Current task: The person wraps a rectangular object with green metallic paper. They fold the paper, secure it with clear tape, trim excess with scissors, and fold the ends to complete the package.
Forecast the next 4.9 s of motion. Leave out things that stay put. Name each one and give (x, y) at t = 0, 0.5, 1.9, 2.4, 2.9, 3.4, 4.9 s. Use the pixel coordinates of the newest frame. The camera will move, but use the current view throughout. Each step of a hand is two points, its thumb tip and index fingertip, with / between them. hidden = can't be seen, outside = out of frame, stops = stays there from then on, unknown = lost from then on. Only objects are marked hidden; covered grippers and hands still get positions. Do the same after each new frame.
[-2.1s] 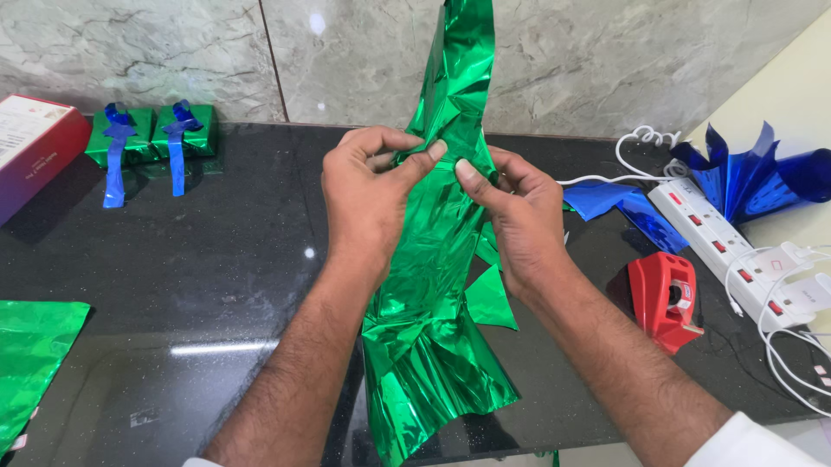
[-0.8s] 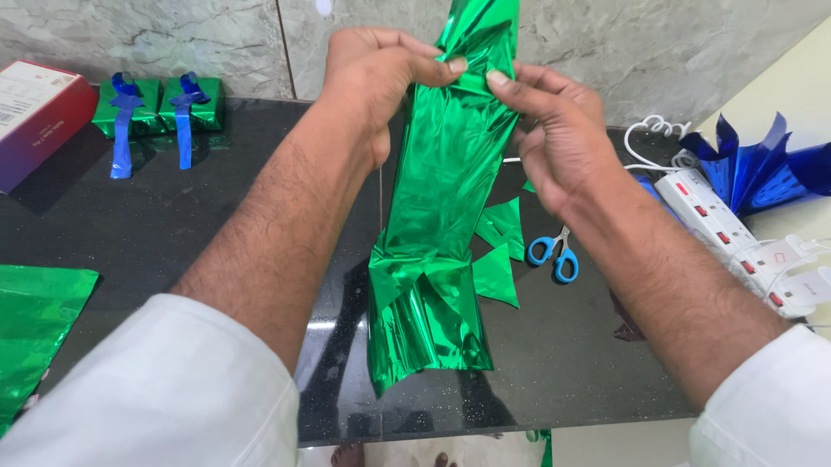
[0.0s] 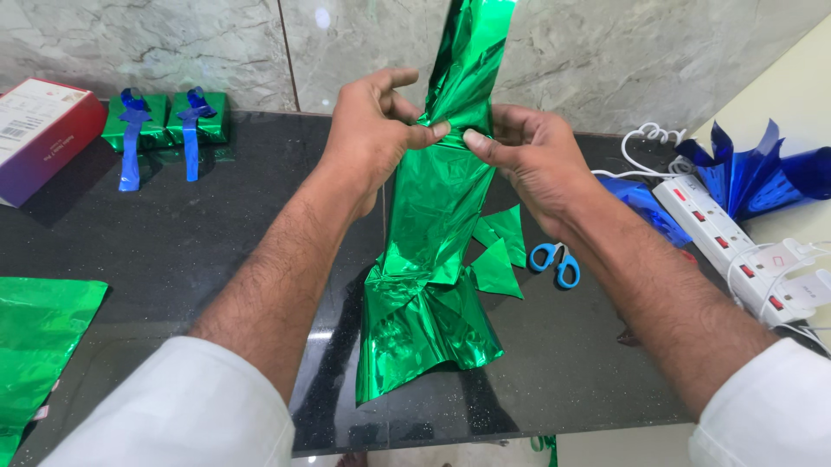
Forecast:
box wrapped in green metallic paper: (434, 218) (434, 227) (432, 242) (439, 243) (440, 249) (431, 253) (426, 237)
left hand: (442, 138)/(419, 76) (421, 142)/(429, 121) (402, 235)/(429, 176) (438, 181)/(418, 207) (430, 205)/(415, 224) (424, 201)/(418, 215) (422, 178)/(410, 188)
right hand: (468, 140)/(463, 115) (476, 158)/(474, 142) (469, 197)/(444, 173) (470, 205)/(445, 182) (432, 204)/(433, 132) (423, 196)/(410, 149) (455, 250)/(436, 213)

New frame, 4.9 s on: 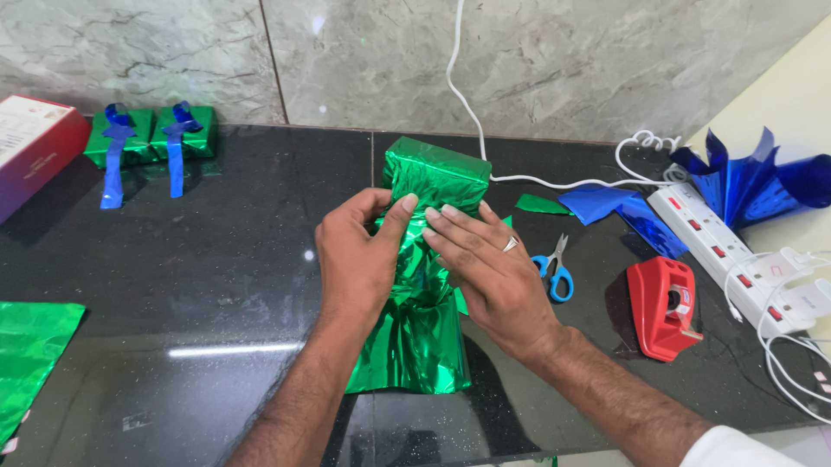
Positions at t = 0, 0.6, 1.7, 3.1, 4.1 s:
box wrapped in green metallic paper: (418, 257) (425, 255) (427, 265) (422, 281) (425, 289)
left hand: (413, 198)/(402, 207) (419, 196)/(408, 199) (401, 195)/(377, 175) (426, 193)/(382, 197) (419, 224)/(427, 200)
right hand: (448, 269)/(427, 234) (437, 205)/(456, 187) (429, 199)/(449, 169) (421, 254)/(426, 234) (430, 239)/(447, 222)

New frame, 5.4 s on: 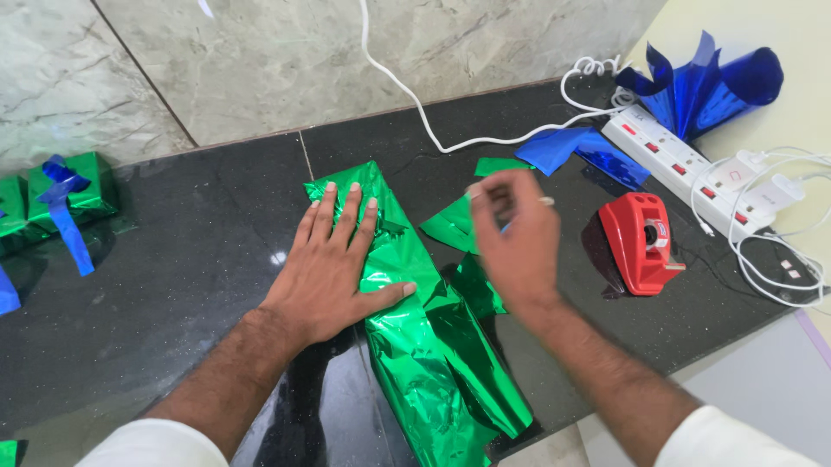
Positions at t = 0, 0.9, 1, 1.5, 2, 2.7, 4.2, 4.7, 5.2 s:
box wrapped in green metallic paper: (400, 285) (408, 297) (407, 297) (409, 298) (408, 297) (413, 300) (416, 295) (418, 302) (423, 300)
strip of clear tape: hidden hidden hidden hidden (652, 268) hidden (403, 178) (385, 190) (388, 205)
left hand: (410, 287)/(369, 199) (407, 277)/(377, 196) (406, 276)/(377, 195) (410, 276)/(380, 196) (408, 276)/(380, 195) (411, 276)/(381, 196) (389, 243)/(359, 204) (388, 216)/(378, 212) (381, 221)/(379, 214)
right hand: (476, 194)/(489, 190) (661, 246)/(652, 245) (662, 247)/(655, 245) (673, 251)/(670, 250) (671, 286)/(671, 286) (646, 301)/(693, 292) (426, 165)/(416, 148) (422, 194)/(407, 176) (426, 195)/(416, 196)

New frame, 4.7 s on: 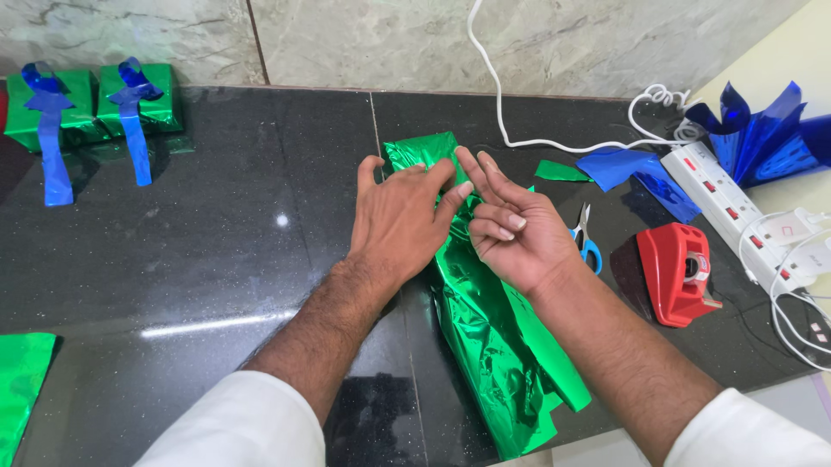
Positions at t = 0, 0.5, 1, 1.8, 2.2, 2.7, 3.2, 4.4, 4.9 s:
strip of clear tape: (457, 162) (457, 177) (460, 201) (466, 139) (449, 181) (449, 183) (449, 184) (455, 208) (456, 208)
left hand: (463, 187)/(449, 182) (449, 192)/(446, 184) (434, 205)/(432, 204) (446, 218)/(429, 167) (443, 217)/(435, 169) (444, 215)/(431, 167) (442, 219)/(439, 171) (439, 218)/(441, 185) (440, 220)/(440, 184)
right hand: (497, 174)/(481, 153) (501, 175)/(485, 174) (484, 204)/(479, 206) (485, 153)/(497, 139) (466, 186)/(483, 176) (464, 190)/(484, 181) (466, 185)/(486, 174) (463, 214)/(468, 219) (465, 210)/(467, 215)

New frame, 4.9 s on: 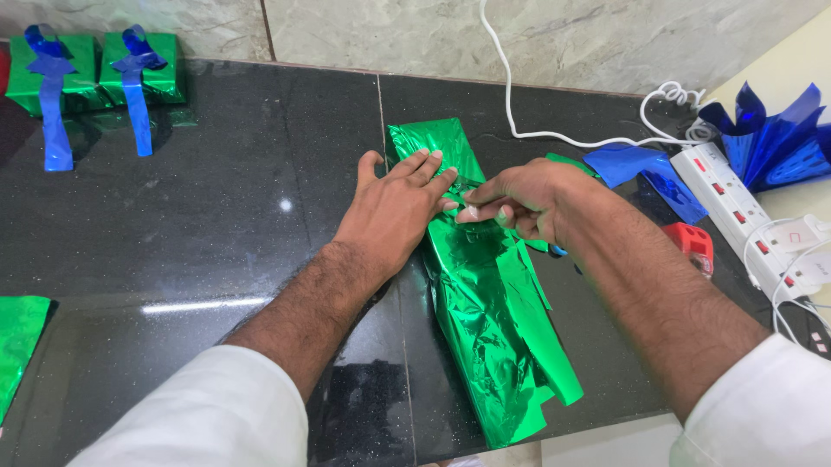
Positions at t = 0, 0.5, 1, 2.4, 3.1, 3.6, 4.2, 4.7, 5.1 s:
box wrapped in green metallic paper: (473, 263) (474, 264) (472, 262) (471, 257) (473, 264) (517, 257) (517, 229) stops
strip of clear tape: (462, 197) (461, 195) (462, 195) hidden hidden hidden (469, 171) stops
left hand: (446, 208)/(447, 173) (442, 207)/(445, 173) (442, 196)/(446, 172) (448, 208)/(442, 195) (428, 220)/(435, 191) (462, 212)/(486, 199) (631, 304)/(670, 230) (637, 299)/(661, 224) (644, 292)/(680, 237)
right hand: (472, 200)/(473, 205) (462, 207)/(478, 216) (465, 211)/(476, 226) (457, 231)/(454, 197) (465, 247)/(458, 231) (622, 237)/(619, 237) (659, 266)/(647, 279) (667, 259)/(665, 281) (677, 284)/(671, 306)

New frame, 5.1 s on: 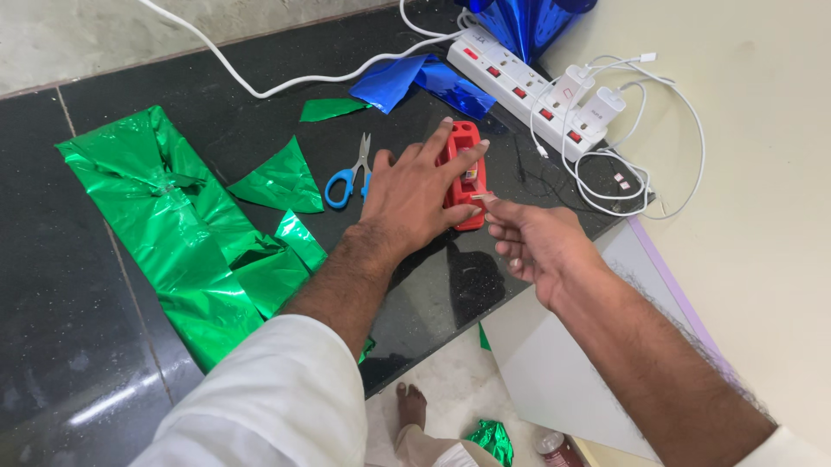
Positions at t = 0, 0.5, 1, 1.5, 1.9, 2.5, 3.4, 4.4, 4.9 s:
box wrapped in green metallic paper: (188, 240) (188, 240) (188, 240) (188, 240) (188, 240) (188, 240) (188, 240) (234, 294) (257, 283)
strip of clear tape: (475, 191) (472, 171) (469, 146) (344, 156) (287, 175) (229, 134) (207, 147) (253, 207) (253, 205)
left hand: (472, 216)/(482, 148) (472, 214)/(488, 147) (446, 136)/(442, 164) (336, 128)/(347, 164) (290, 154)/(271, 159) (207, 82)/(173, 91) (211, 116)/(173, 130) (241, 193)/(227, 189) (241, 183)/(159, 137)
right hand: (487, 198)/(492, 222) (491, 236)/(492, 246) (481, 168)/(460, 193) (342, 187)/(347, 203) (284, 195)/(295, 209) (247, 180)/(268, 169) (215, 166)/(233, 191) (266, 214)/(277, 227) (266, 227)/(300, 245)

